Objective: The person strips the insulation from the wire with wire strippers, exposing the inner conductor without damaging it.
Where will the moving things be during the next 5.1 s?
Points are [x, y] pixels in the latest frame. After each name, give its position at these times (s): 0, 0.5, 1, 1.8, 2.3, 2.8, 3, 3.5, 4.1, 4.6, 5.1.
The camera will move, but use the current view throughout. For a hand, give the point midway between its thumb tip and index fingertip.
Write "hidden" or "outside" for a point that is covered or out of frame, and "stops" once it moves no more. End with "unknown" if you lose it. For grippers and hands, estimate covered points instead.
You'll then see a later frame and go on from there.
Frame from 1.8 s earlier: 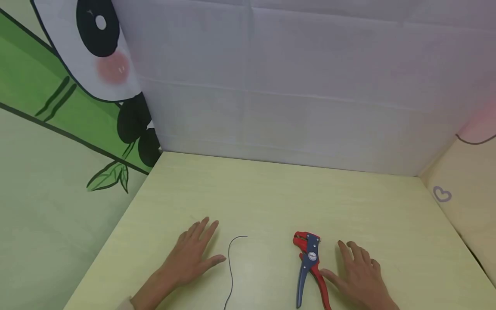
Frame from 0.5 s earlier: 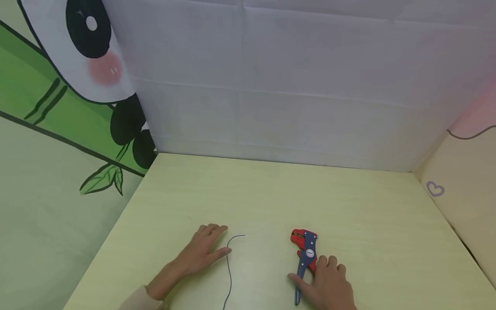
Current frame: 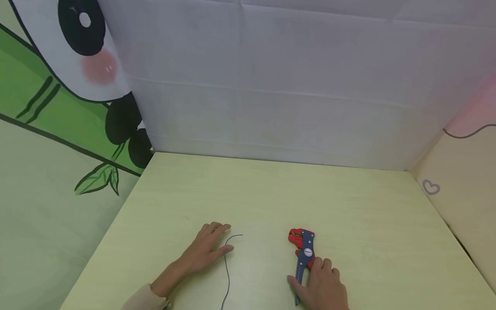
red and blue wire stripper: [307, 256] [307, 256] [307, 256] [310, 259] [312, 259] [314, 260] [314, 262] [314, 262] [315, 261] [305, 253] [293, 256]
left hand: [225, 235] [226, 235] [227, 237] [227, 236] [228, 236] [229, 237] [229, 236] [228, 236] [228, 235] [235, 233] [243, 233]
right hand: [294, 275] [295, 274] [295, 272] [305, 265] [301, 263] [305, 261] [303, 266] [303, 266] [299, 271] [285, 267] [274, 274]

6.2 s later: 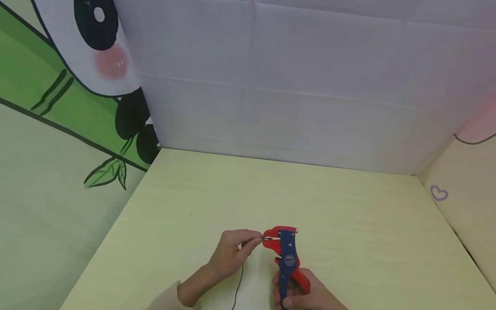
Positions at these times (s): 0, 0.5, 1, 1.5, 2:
thin dark blue wire: [243, 268] [235, 275] [242, 268] [250, 267] [251, 268]

